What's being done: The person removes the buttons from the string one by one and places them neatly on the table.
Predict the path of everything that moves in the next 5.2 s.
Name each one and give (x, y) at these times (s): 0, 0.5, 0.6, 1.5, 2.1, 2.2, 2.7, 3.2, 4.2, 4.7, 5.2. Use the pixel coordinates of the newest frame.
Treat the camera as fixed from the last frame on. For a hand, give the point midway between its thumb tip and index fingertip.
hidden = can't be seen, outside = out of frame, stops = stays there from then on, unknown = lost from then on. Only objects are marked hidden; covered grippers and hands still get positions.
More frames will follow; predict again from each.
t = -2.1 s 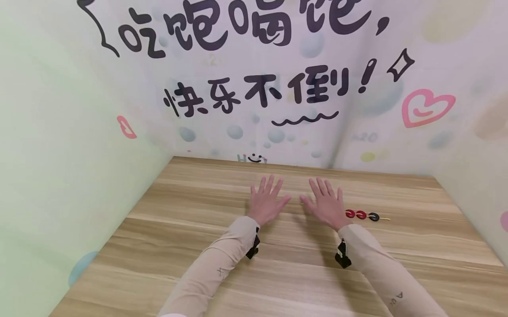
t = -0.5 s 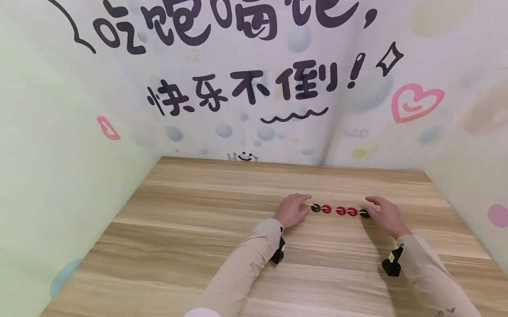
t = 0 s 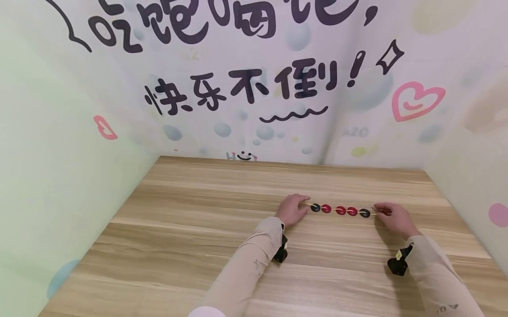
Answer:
yellow string: (333, 210) (334, 209) (334, 209) (333, 209) (330, 210) (329, 209) (316, 210) (294, 208) (273, 205) stops
black button: (315, 208) (316, 208) (316, 207) (314, 208) (311, 208) (309, 209) (297, 209) (275, 207) (253, 204) (252, 207) (255, 208)
red button: (326, 209) (326, 208) (326, 208) (325, 208) (322, 209) (321, 209) (307, 209) (286, 208) (265, 205) stops
red button: (341, 210) (341, 210) (341, 210) (341, 210) (338, 210) (336, 210) (323, 211) (301, 208) (280, 206) stops
red button: (352, 211) (353, 211) (353, 211) (352, 211) (349, 211) (348, 211) (334, 211) (313, 209) (291, 207) stops
black button: (364, 213) (365, 212) (364, 212) (365, 213) (362, 213) (362, 213) (347, 212) (325, 211) (304, 208) stops
left hand: (309, 203) (304, 204) (304, 205) (300, 206) (296, 207) (294, 207) (283, 206) (261, 203) (239, 202) (236, 205) (241, 202)
right hand: (374, 210) (372, 212) (373, 213) (372, 214) (370, 213) (369, 213) (354, 213) (332, 211) (311, 210) (314, 213) (311, 204)

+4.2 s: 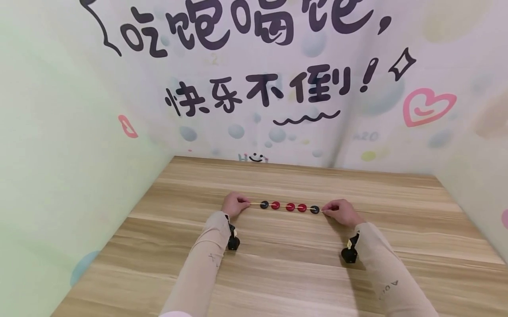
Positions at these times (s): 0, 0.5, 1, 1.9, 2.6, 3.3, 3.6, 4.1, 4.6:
yellow string: (283, 206) (284, 207) (285, 207) (273, 205) (270, 204) (269, 200) stops
black button: (264, 204) (265, 205) (268, 206) (268, 206) (267, 206) (272, 204) stops
left hand: (249, 203) (249, 204) (254, 201) (263, 204) (264, 202) (269, 197) stops
right hand: (322, 211) (325, 213) (322, 205) (277, 201) (269, 204) (272, 203) stops

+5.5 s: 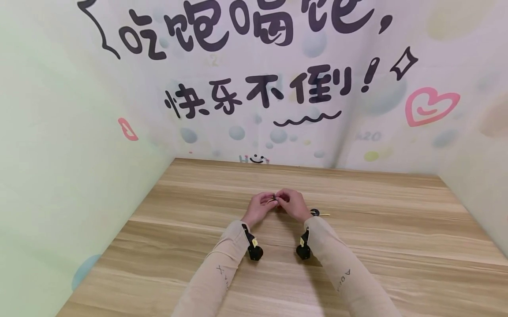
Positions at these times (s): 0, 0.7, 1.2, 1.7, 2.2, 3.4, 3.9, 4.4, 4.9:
black button: (273, 197) (263, 196) (254, 194) (248, 199) (247, 202) stops
left hand: (275, 198) (265, 196) (256, 194) (250, 199) (249, 202) (277, 199) (277, 196) (275, 201) (280, 199)

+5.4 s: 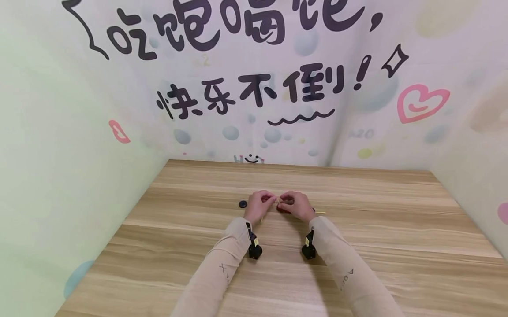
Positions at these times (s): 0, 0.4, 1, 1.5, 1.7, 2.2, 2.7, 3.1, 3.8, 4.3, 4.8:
red button: (280, 207) (282, 206) (283, 203) (283, 204) (282, 205) (283, 202) (283, 202) (283, 201) (283, 200) (282, 201) (283, 197)

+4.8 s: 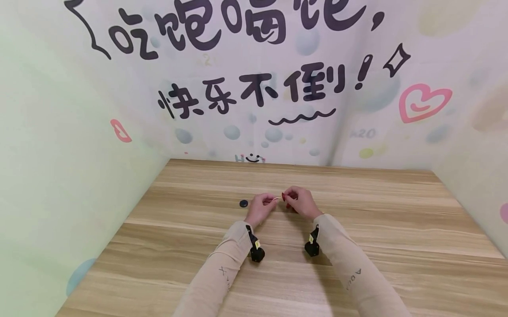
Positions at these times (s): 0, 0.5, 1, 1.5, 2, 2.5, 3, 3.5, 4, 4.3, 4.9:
red button: (283, 196) (280, 196) (276, 196) (267, 192) (256, 189) (246, 189) (238, 192) (234, 198) (233, 202) stops
left hand: (277, 199) (281, 196) (278, 196) (268, 193) (258, 190) (249, 190) (240, 193) (238, 195) (236, 202) stops

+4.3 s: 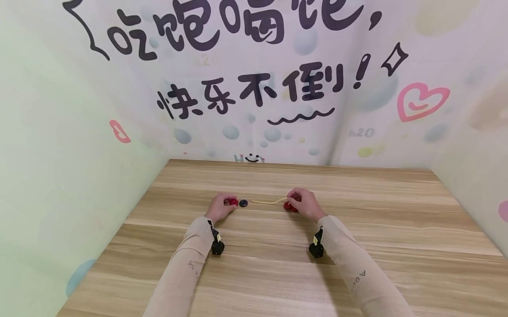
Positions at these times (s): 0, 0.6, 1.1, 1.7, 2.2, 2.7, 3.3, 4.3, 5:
yellow string: (274, 203) (274, 203) (274, 203) (283, 200) stops
left hand: (237, 201) (235, 201) (251, 195) (281, 199) (280, 197) (278, 201) stops

